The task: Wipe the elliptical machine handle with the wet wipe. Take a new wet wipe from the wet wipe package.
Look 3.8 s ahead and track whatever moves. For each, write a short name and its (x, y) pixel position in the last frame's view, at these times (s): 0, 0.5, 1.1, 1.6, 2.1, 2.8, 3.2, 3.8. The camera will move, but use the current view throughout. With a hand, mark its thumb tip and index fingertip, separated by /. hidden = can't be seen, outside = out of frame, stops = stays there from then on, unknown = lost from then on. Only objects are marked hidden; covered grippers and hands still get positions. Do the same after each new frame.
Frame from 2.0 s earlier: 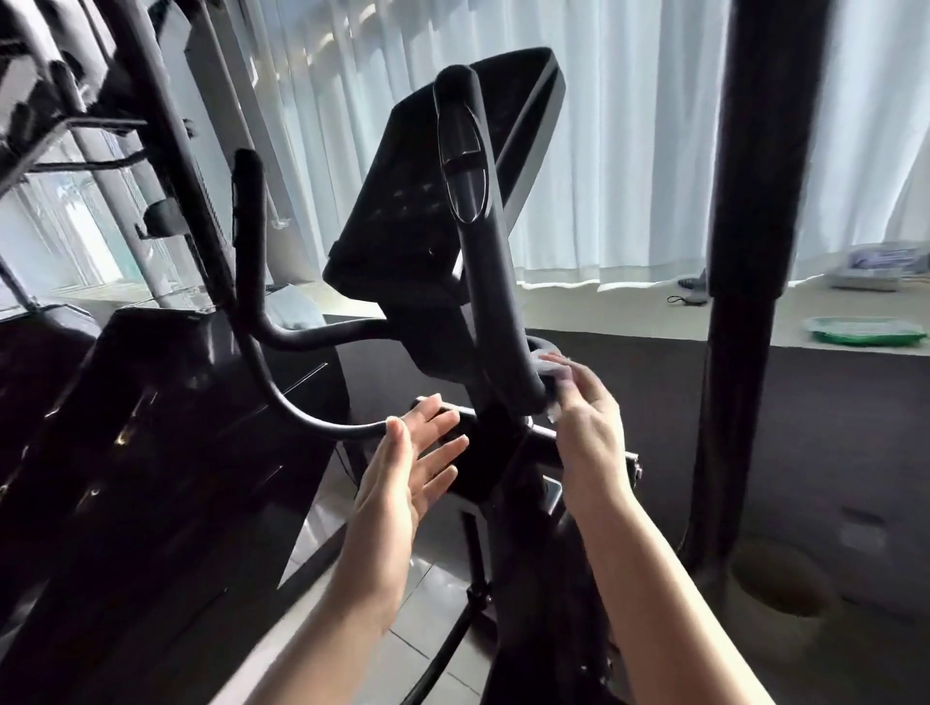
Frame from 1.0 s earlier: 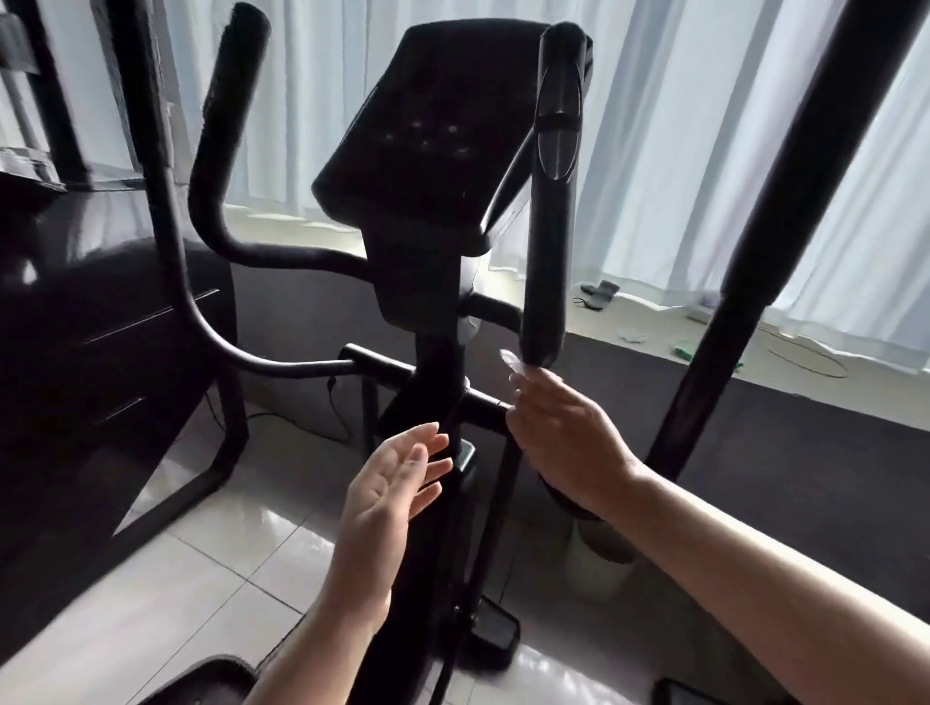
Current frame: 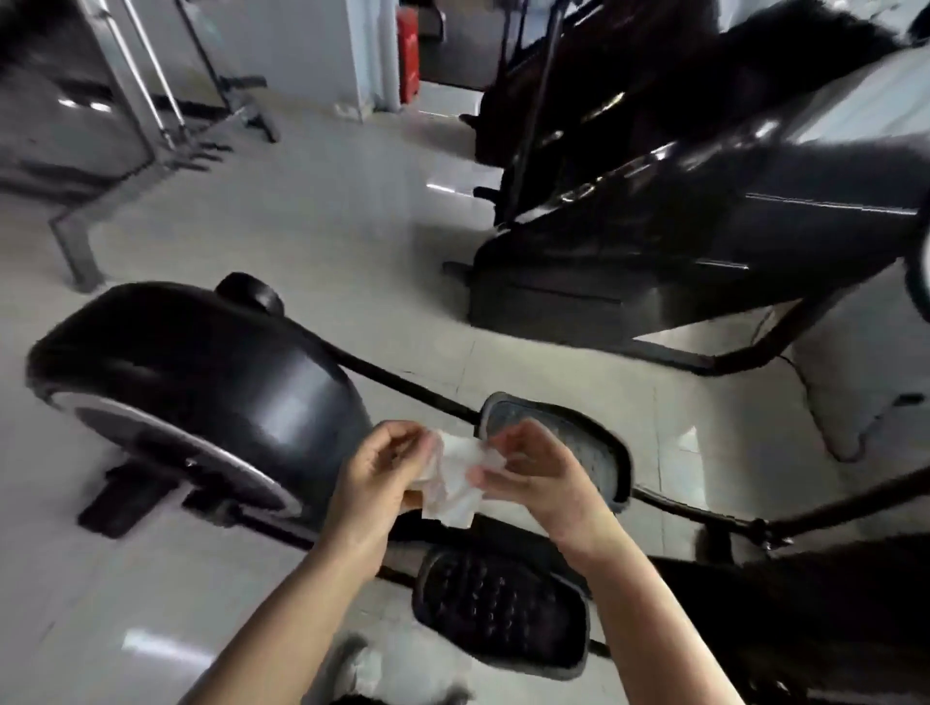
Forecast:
white wet wipe: (455, 477) outside outside outside outside outside outside (86, 41)
left hand: (435, 439)/(433, 440) outside outside outside outside outside outside (107, 27)/(94, 28)
right hand: (463, 475)/(486, 455) (10, 432)/outside outside outside outside outside outside (97, 37)/(86, 47)

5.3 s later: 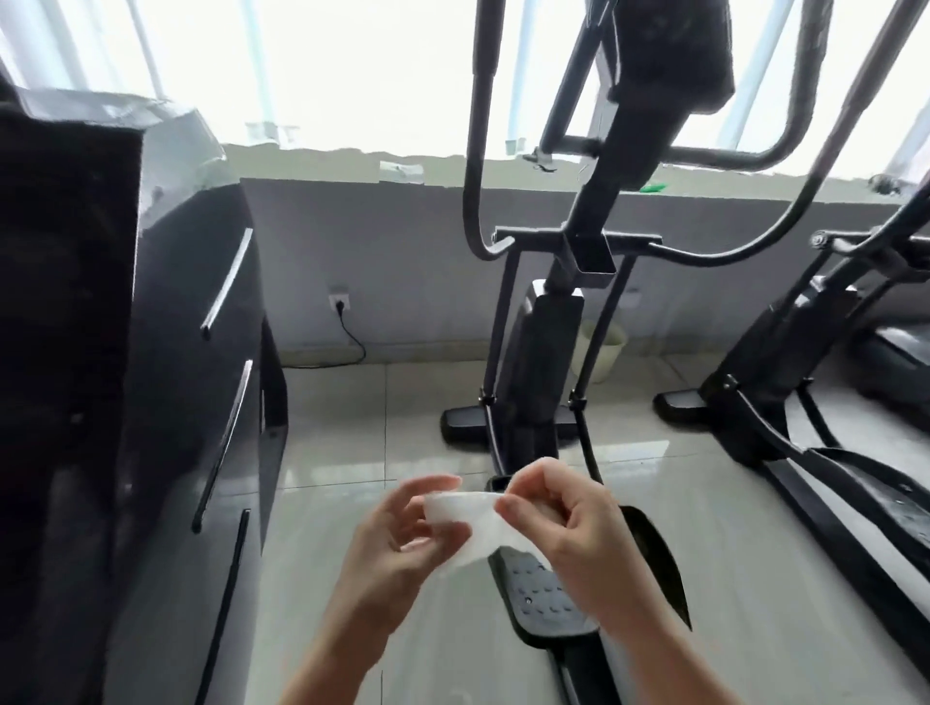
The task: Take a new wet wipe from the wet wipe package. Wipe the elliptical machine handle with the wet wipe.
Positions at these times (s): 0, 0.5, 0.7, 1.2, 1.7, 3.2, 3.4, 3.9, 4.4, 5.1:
white wet wipe: (477, 523) (495, 323) (491, 306) (388, 259) (394, 244) (585, 289) (589, 257) (623, 61) outside outside
left hand: (480, 538)/(462, 487) (477, 302)/(459, 321) (489, 311)/(470, 297) (377, 259)/(372, 249) (378, 240)/(379, 241) (585, 277)/(583, 290) (585, 245)/(583, 249) (554, 72)/(557, 64) (541, 45)/(535, 43) (536, 44)/(530, 49)
right hand: (493, 500)/(508, 513) (501, 291)/(510, 293) (503, 280)/(506, 279) (399, 258)/(398, 256) (401, 225)/(396, 223) (584, 282)/(590, 286) (593, 246)/(598, 252) (631, 40)/(632, 36) (576, 14)/(575, 25) outside

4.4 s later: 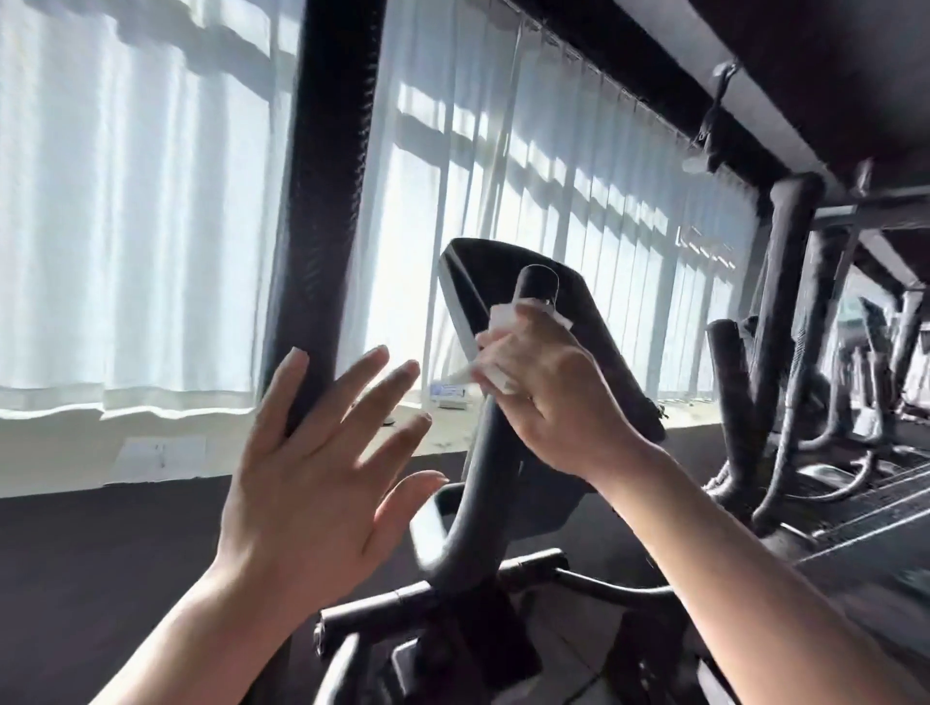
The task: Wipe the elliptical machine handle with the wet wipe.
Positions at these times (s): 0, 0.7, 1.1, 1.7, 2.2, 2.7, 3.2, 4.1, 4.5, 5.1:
white wet wipe: (506, 342) (507, 282) (501, 435) (534, 385) (538, 364) (493, 572) (465, 521) (467, 628) (506, 492) (507, 561)
left hand: (434, 449)/(406, 412) (419, 441)/(395, 423) (420, 441)/(395, 431) (420, 439)/(394, 428) (404, 499)/(388, 482) (388, 563)/(374, 513) (374, 559)/(361, 524) (417, 600)/(416, 533) (505, 463)/(497, 406) (483, 468)/(486, 411)
right hand: (483, 369)/(479, 382) (504, 272)/(498, 281) (464, 476)/(451, 459) (503, 408)/(507, 358) (506, 403)/(495, 348) (491, 610)/(455, 554) (457, 560)/(445, 524) (461, 656)/(452, 592) (497, 511)/(493, 484) (517, 579)/(483, 537)

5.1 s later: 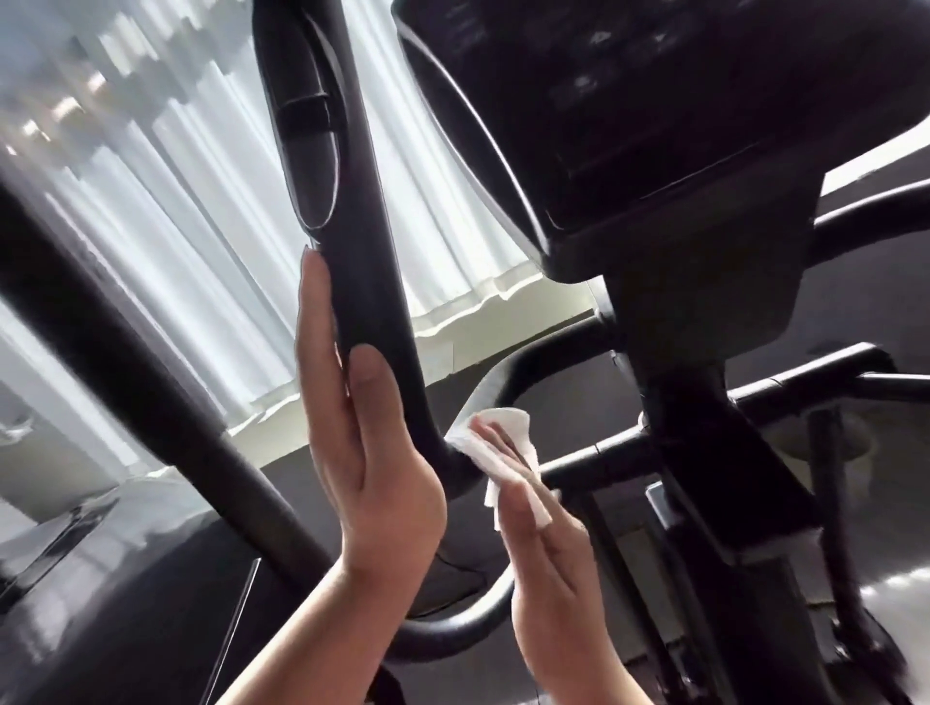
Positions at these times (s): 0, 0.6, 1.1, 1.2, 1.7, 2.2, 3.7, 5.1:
white wet wipe: (500, 454) (513, 405) (514, 332) (430, 363) (531, 455) (515, 426) (468, 676) (449, 426)
left hand: (355, 356)/(307, 276) (355, 356)/(310, 274) (342, 343)/(308, 259) (337, 343)/(310, 255) (333, 349)/(301, 267) (342, 346)/(298, 266) (331, 601)/(329, 591) (437, 433)/(448, 419)
right hand: (510, 478)/(457, 429) (516, 420)/(486, 383) (491, 364)/(450, 295) (432, 404)/(414, 327) (526, 489)/(510, 429) (510, 423)/(484, 385) (462, 692)/(478, 633) (455, 420)/(460, 420)

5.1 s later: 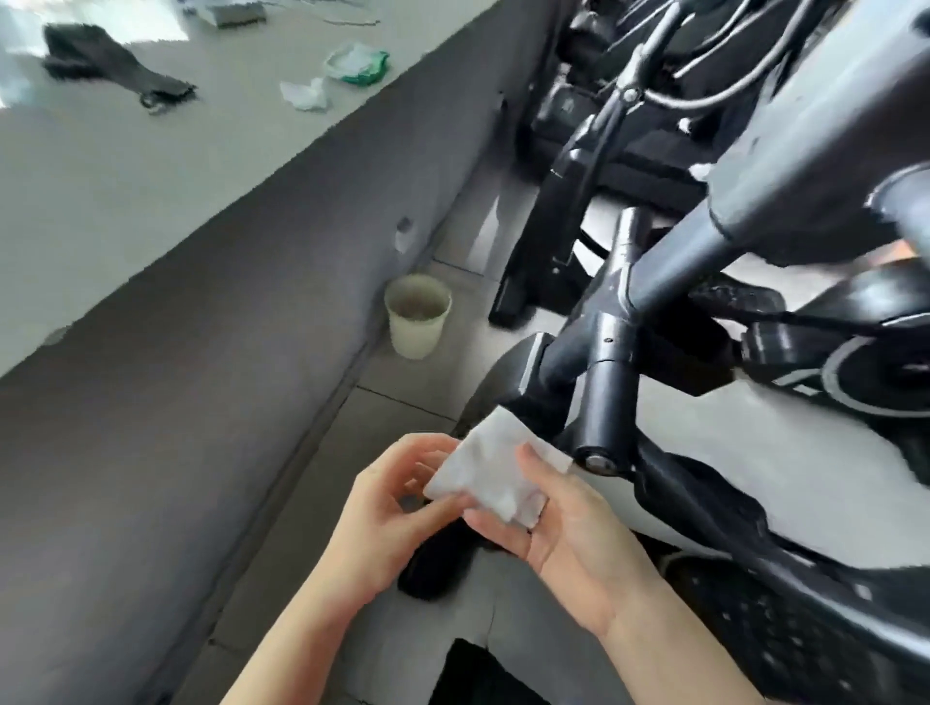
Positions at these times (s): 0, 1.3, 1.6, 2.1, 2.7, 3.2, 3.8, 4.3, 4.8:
white wet wipe: (496, 465) outside outside outside outside hidden outside outside outside
left hand: (478, 501)/(471, 454) (886, 101)/outside (893, 113)/outside (892, 110)/outside (893, 110)/outside (891, 110)/outside (895, 107)/outside (893, 109)/outside (867, 74)/outside
right hand: (516, 444)/(478, 439) outside outside outside outside unknown

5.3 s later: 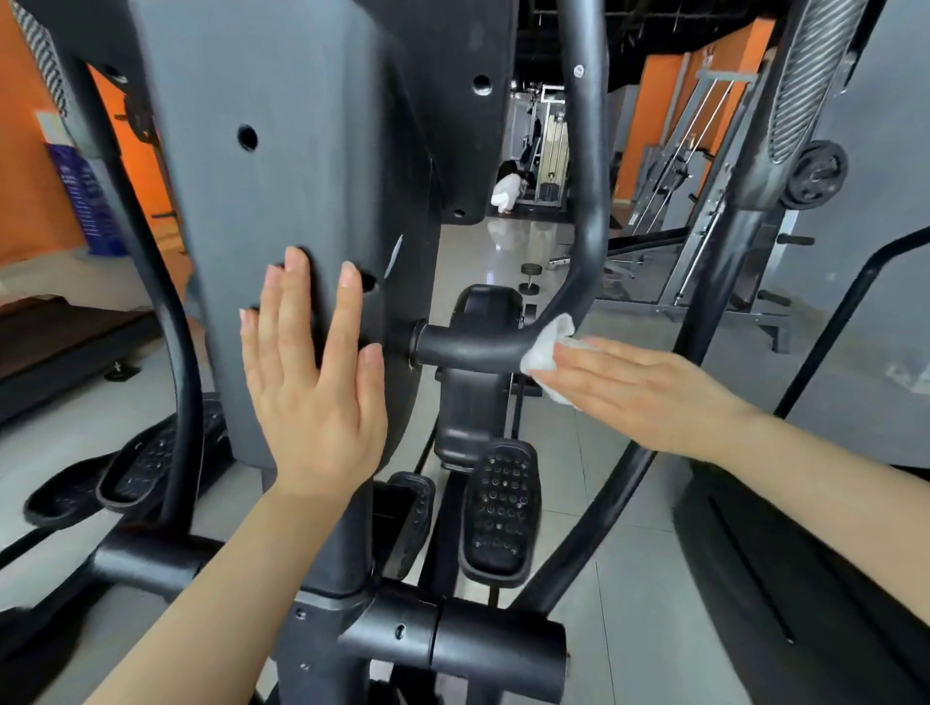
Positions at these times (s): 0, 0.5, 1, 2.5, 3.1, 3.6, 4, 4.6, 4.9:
white wet wipe: (554, 356) (456, 356) (649, 387) (809, 3) outside outside outside outside outside
left hand: (355, 333)/(334, 266) (351, 333)/(335, 267) (371, 342)/(353, 275) outside outside outside outside stops
right hand: (608, 371)/(552, 355) (479, 370)/(433, 358) (658, 362)/(629, 352) outside outside outside outside outside outside

